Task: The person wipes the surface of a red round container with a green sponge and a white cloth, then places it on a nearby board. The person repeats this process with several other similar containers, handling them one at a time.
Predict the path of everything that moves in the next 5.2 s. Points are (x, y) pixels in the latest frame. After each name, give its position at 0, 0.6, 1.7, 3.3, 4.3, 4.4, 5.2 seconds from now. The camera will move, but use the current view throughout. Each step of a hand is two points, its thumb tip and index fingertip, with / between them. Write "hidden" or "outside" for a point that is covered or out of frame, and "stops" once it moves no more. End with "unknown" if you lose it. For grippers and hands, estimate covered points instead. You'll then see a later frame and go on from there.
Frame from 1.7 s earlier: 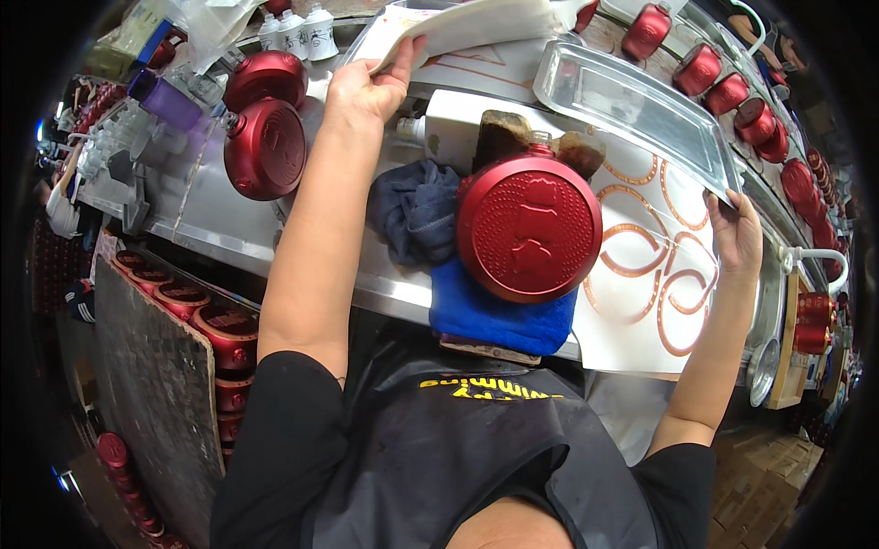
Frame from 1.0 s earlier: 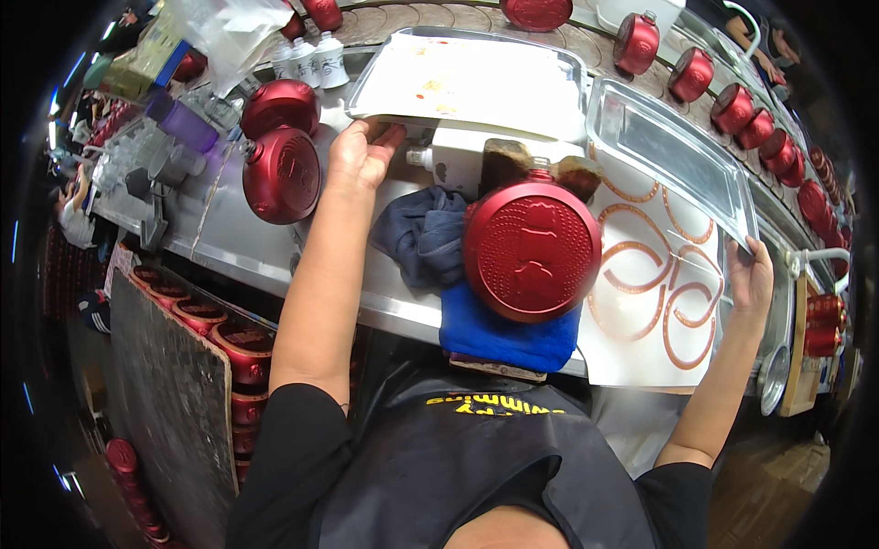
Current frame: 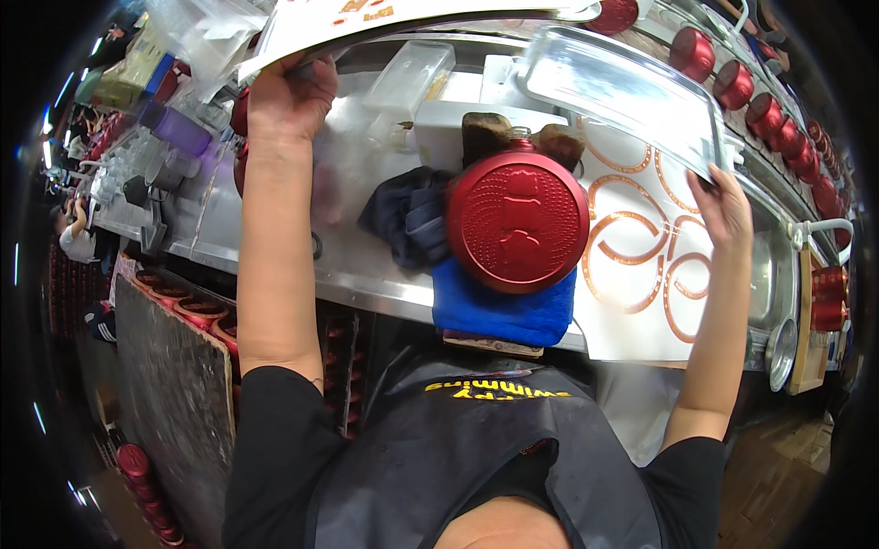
stack of white decal sheets: (412, 14) (381, 21) (724, 338) (703, 314) (721, 316) (722, 312) (499, 46)
empty metal tray: (625, 99) (455, 88) hidden (504, 82) stops
metal tray lined with decal paper: (419, 27) hidden (723, 323) (710, 306) (705, 319) (704, 316) (722, 275)
left hand: (290, 49)/(301, 38) (247, 73)/(267, 59) (699, 313)/(700, 313) (693, 264)/(680, 257) (679, 250)/(683, 257) (681, 249)/(684, 257) outside
right hand: (712, 164)/(712, 167) (556, 104)/(569, 119) (746, 413)/(751, 394) (715, 405)/(715, 387) (756, 411)/(739, 379) (754, 405)/(740, 377) (627, 48)/(623, 44)

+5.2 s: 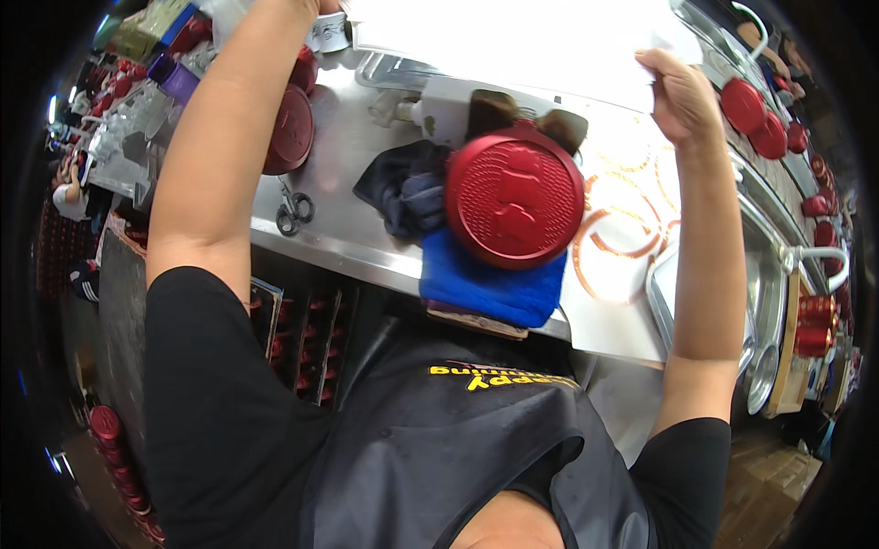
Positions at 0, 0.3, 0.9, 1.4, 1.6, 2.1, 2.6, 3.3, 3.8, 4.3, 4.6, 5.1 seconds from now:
stack of white decal sheets: (515, 34) (477, 54) (478, 56) (485, 51) (481, 51) (477, 54) (474, 54) (474, 49) (478, 56) (478, 57) (477, 54) (466, 52)
left hand: outside (386, 46)/(401, 43) (393, 52)/(387, 32) (434, 88)/(445, 87) (440, 71)/(445, 77) (420, 94)/(449, 83) (407, 89)/(435, 88) (403, 65)/(408, 62) (390, 83)/(400, 80) (385, 85)/(400, 73) (389, 86)/(391, 76) (407, 96)/(414, 69)
right hand: (638, 52)/(635, 47) (560, 76)/(557, 74) (555, 104)/(571, 115) (567, 99)/(578, 110) (583, 123)/(575, 115) (576, 159)/(561, 113) (568, 155)/(556, 111) (575, 142)/(567, 110) (595, 155)/(590, 121) (580, 152)/(571, 113) (563, 151)/(556, 112) (577, 150)/(568, 124)

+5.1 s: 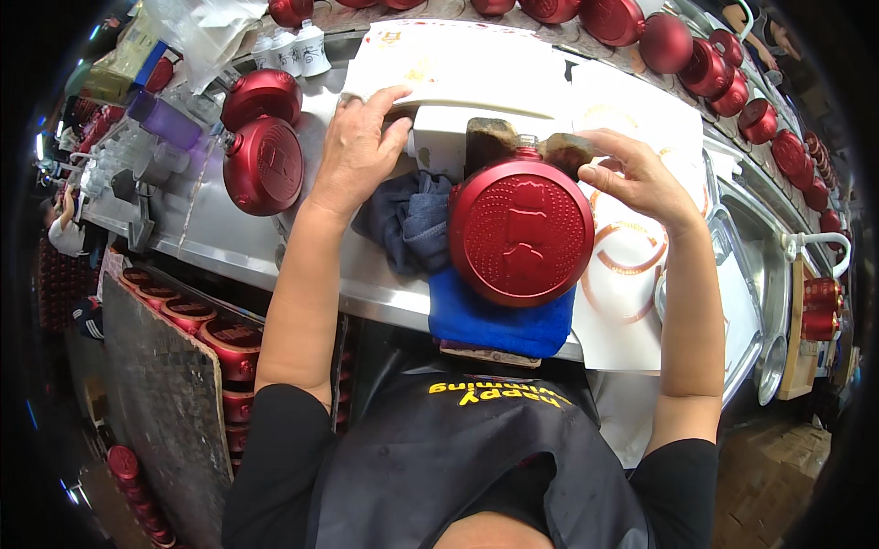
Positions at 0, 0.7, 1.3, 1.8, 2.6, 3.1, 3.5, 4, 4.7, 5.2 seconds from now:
metal tray lined with decal paper: (721, 295) (721, 295) (721, 295) (712, 310) (707, 305) (708, 325) stops
dark gray-blue cloth: (409, 220) (409, 220) (409, 220) (409, 220) (409, 220) (405, 218) (324, 203) (353, 204) (330, 216) (330, 216)
flat green scraper: hidden hidden hidden hidden hidden hidden (409, 220) (409, 220) (399, 213) (532, 322)
left hand: (398, 122)/(402, 93) (412, 151)/(409, 109) (471, 291)/(466, 183) (468, 282)/(445, 185) (467, 286)/(436, 188) (429, 241)/(426, 212) (257, 190)/(259, 171) (384, 231)/(388, 203) (401, 225)/(397, 195) (526, 343)/(536, 277)
right hand: (581, 170)/(569, 139) (603, 247)/(608, 217) (545, 301)/(593, 227) (697, 365)/(720, 352) (731, 398)/(739, 397) (672, 306)/(684, 281) (634, 290)/(641, 262) (614, 291)/(617, 266) (606, 299)/(615, 264) (542, 338)/(546, 274)

